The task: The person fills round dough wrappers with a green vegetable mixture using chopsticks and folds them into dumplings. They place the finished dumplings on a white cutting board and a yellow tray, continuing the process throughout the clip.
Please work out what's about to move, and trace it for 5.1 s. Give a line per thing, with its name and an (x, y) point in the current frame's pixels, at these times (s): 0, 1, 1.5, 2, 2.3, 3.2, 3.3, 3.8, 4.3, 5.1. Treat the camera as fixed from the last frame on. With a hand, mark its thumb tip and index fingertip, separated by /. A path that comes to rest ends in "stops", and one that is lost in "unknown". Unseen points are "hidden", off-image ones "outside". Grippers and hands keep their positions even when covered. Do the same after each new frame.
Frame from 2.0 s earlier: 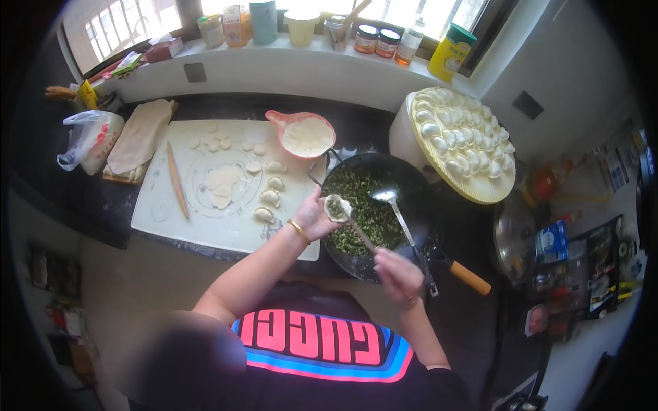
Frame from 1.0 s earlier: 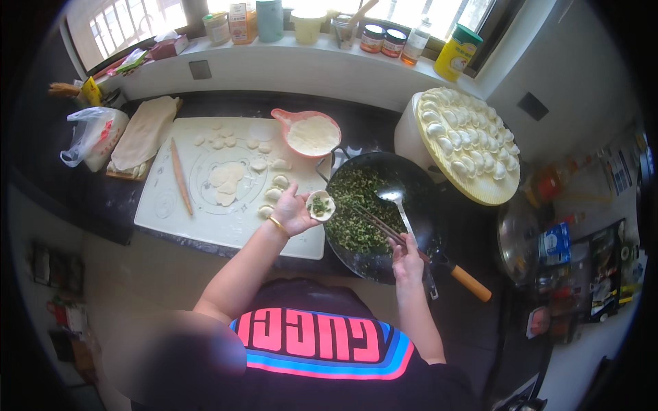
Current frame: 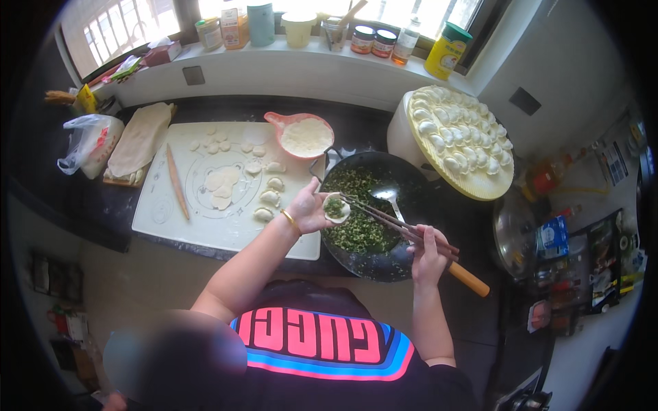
pair of brown chopsticks: (401, 226) (397, 222) (398, 222) (413, 221) (360, 250) stops
dumpling wrapper with green filling: (336, 209) (337, 214) (339, 216) (330, 212) (318, 211) (244, 223) (237, 214) (213, 208) (219, 207) (212, 207)
left hand: (315, 176)/(345, 194) (320, 175)/(350, 202) (324, 176)/(355, 205) (314, 181)/(342, 202) (299, 182)/(329, 200) (226, 200)/(257, 209) (229, 213)/(250, 210) (214, 212)/(225, 196) (212, 208)/(218, 202) (198, 206)/(205, 200)
right hand: (430, 229)/(422, 227) (427, 216)/(417, 218) (426, 214)/(417, 217) (433, 221)/(428, 221) (366, 257)/(360, 250) (257, 228)/(258, 223) (247, 219)/(249, 214) (218, 208)/(218, 203) (227, 206)/(230, 201) (221, 213)/(222, 207)

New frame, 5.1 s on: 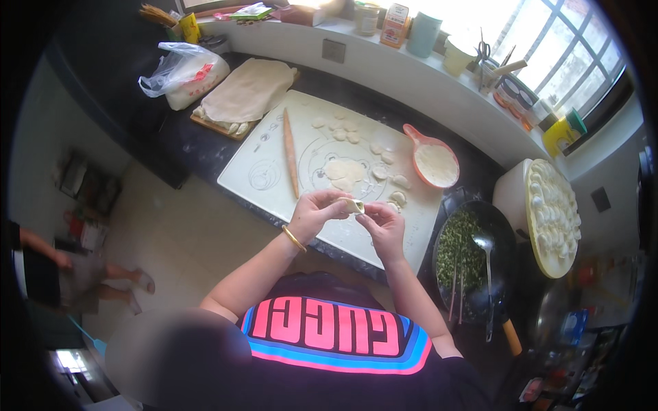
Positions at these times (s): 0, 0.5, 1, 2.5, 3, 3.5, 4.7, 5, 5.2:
left hand: (344, 202)/(350, 197) (343, 206)/(350, 198) (348, 211)/(354, 202) (356, 212)/(362, 197) (349, 216)/(358, 205) (349, 215)/(355, 207) (351, 217)/(357, 185) stops
right hand: (359, 215)/(361, 209) (363, 212)/(363, 208) (367, 212)/(369, 210) (360, 204)/(361, 199) (356, 200)/(356, 195) (353, 197)/(355, 194) (353, 203)/(354, 202) (354, 204)/(357, 200) (358, 205)/(361, 203)

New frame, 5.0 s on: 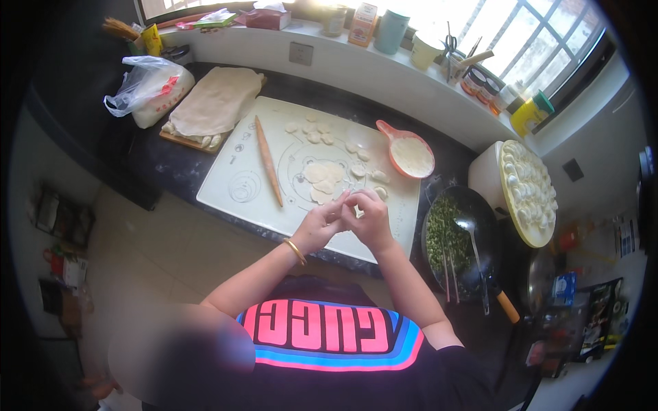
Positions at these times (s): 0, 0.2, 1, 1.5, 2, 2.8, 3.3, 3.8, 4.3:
dumpling wrapper with green filling: (342, 210) (343, 210) (346, 211) (343, 221) (345, 229) (348, 234) (360, 181) stops
small round dough piece: (358, 171) (358, 171) (358, 171) (358, 171) (358, 171) (358, 171) (359, 165) (361, 159) (345, 151)
left hand: (345, 218)/(349, 189) (342, 215)/(344, 189) (343, 217)/(347, 195) (340, 232)/(343, 214) (337, 236)/(341, 222) (343, 239)/(346, 234) (356, 190)/(358, 182) (353, 177)/(355, 168) (319, 168)/(314, 157)
right hand: (345, 205)/(347, 201) (348, 205)/(350, 203) (346, 207)/(349, 206) (342, 222)/(346, 221) (344, 232)/(346, 232) (351, 238)/(357, 238) (376, 236)/(397, 225) (376, 237)/(397, 226) unknown

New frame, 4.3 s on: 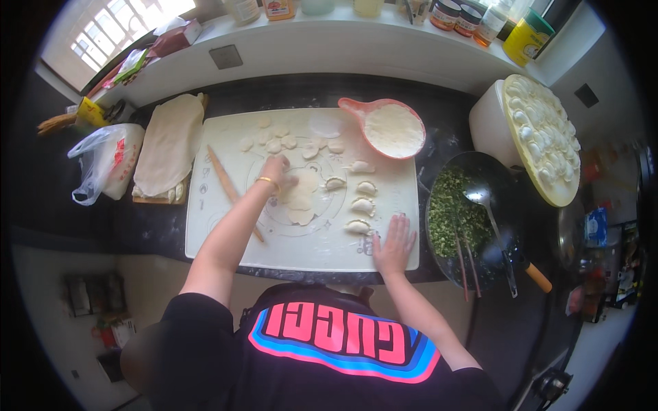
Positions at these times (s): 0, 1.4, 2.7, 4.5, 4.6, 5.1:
pair of brown chopsticks: (468, 265) (484, 251) (473, 234) (470, 228) (471, 229) (494, 253)
round dumpling wrapper: (289, 181) (407, 255) (425, 258) (434, 229) (435, 228) (460, 223)
left hand: (294, 175)/(285, 162) (384, 234)/(391, 229) (390, 224)/(414, 227) (398, 195)/(420, 199) (400, 194)/(422, 199) (430, 188)/(450, 195)

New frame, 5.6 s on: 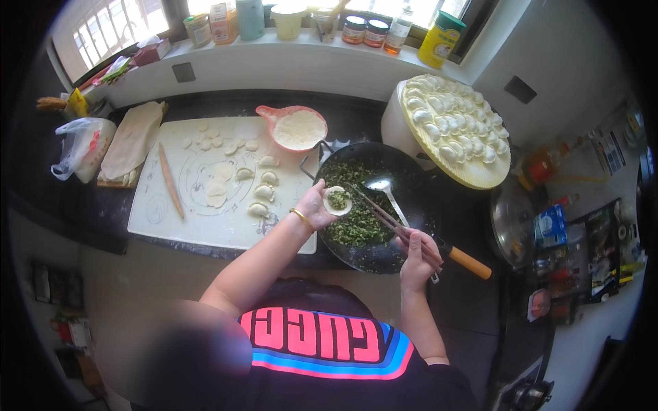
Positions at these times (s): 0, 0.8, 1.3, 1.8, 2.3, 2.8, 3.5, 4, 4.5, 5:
pair of brown chopsticks: (394, 224) (395, 219) (393, 216) (389, 211) (401, 206) (367, 249) stops
round dumpling wrapper: (337, 200) (341, 206) (339, 208) (336, 210) (326, 204) (337, 210) (339, 219) (352, 210) stops
left hand: (322, 179)/(346, 185) (326, 178)/(352, 190) (326, 178)/(351, 194) (322, 181)/(348, 196) (313, 178)/(336, 193) (322, 181)/(348, 196) (337, 187)/(360, 203) (349, 215)/(351, 201) stops
right hand: (416, 233)/(409, 230) (430, 215)/(420, 218) (425, 205)/(416, 210) (423, 202)/(414, 207) (429, 201)/(421, 203) (363, 231)/(362, 219) (355, 217)/(357, 213) (378, 207)/(376, 198) (378, 216)/(379, 202) (357, 226)/(366, 215)

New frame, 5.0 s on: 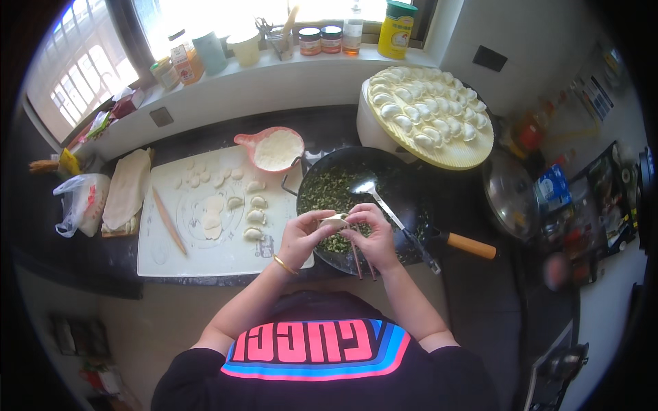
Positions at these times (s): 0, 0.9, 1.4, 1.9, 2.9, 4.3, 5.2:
left hand: (332, 228)/(334, 212) (332, 229)/(334, 213) (334, 231)/(337, 213) (338, 237)/(339, 213) (338, 228)/(339, 207) (334, 229)/(325, 193) (335, 231)/(325, 190)
right hand: (344, 233)/(350, 221) (352, 223)/(353, 216) (350, 220)/(352, 216) (351, 219)/(353, 216) (341, 213)/(339, 205) (338, 206)/(338, 202) (335, 212)/(334, 208)

